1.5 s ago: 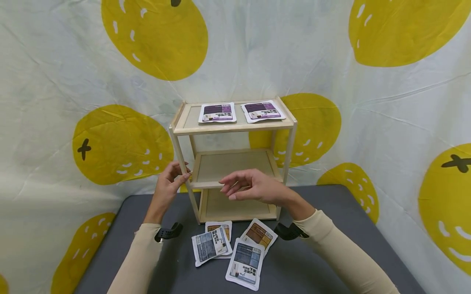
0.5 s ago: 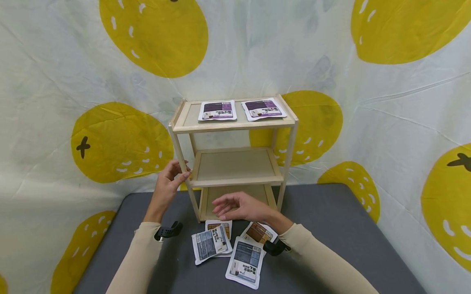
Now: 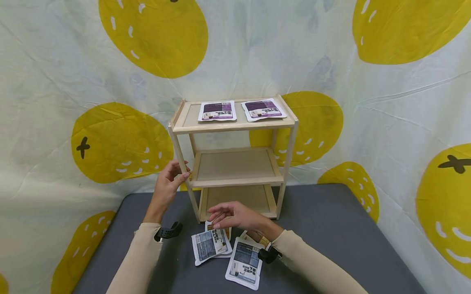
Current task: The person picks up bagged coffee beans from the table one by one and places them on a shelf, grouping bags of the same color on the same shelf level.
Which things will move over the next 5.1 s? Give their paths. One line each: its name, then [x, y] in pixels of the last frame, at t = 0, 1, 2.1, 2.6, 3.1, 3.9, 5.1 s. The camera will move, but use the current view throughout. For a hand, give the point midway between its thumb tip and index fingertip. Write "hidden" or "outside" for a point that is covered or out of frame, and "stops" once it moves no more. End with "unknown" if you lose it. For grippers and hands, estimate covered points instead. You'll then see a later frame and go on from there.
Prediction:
blue-gray coffee bag: [210, 244] [210, 244] [211, 246] [212, 243] [217, 237] [220, 233] [227, 215]
right hand: [216, 220] [216, 226] [210, 240] [214, 238] [221, 232] [228, 228] [237, 211]

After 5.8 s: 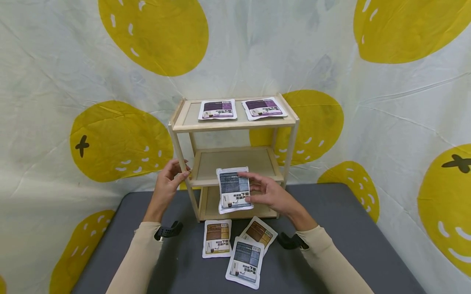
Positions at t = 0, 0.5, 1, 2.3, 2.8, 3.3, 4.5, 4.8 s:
blue-gray coffee bag: [234, 189] [240, 176] [241, 168] [248, 162] [252, 160] stops
right hand: [246, 188] [251, 172] [252, 165] [258, 158] [262, 159] [262, 160] [245, 199] [244, 209]

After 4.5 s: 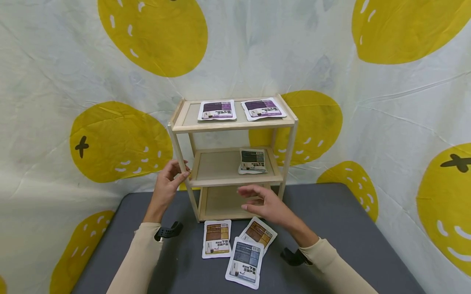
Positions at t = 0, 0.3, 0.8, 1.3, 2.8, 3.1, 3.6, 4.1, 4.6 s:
blue-gray coffee bag: [244, 262] [244, 262] [244, 262] [244, 262] [241, 258] [243, 258] [240, 256] stops
right hand: [245, 199] [244, 209] [245, 222] [248, 235] [244, 245] [244, 243] [244, 244] [244, 247] [244, 249]

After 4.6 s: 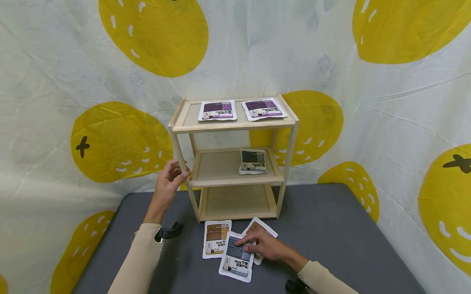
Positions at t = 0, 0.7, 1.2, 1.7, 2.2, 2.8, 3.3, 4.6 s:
blue-gray coffee bag: [237, 256] [241, 254] [239, 250] [238, 243] [238, 226] [238, 212] [239, 203] [231, 176]
right hand: [245, 249] [244, 247] [244, 242] [244, 235] [246, 219] [248, 204] [248, 192] [243, 166]

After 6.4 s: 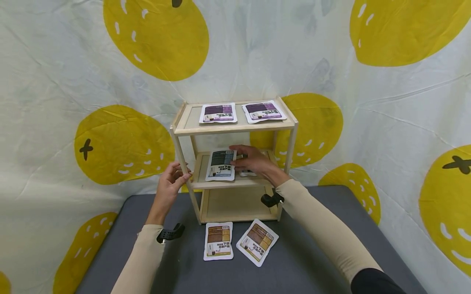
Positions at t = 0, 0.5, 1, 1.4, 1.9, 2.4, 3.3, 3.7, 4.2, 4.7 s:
right hand: [234, 155] [234, 155] [235, 156] [236, 162] [240, 179] [247, 195] [255, 214] [260, 218] [264, 226] [263, 232]

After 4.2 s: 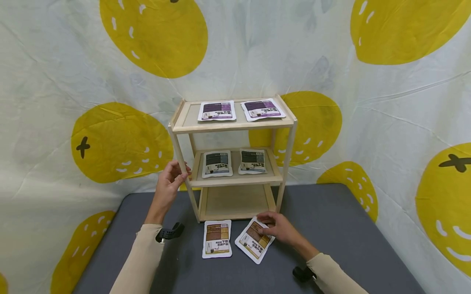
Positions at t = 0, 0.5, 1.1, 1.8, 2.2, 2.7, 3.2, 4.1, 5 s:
brown-orange coffee bag: [256, 240] [256, 240] [253, 242] [254, 243] [253, 242] [252, 238] [251, 228] [246, 209] [246, 200]
right hand: [263, 224] [261, 230] [258, 238] [259, 234] [258, 237] [257, 232] [257, 221] [254, 202] [254, 193]

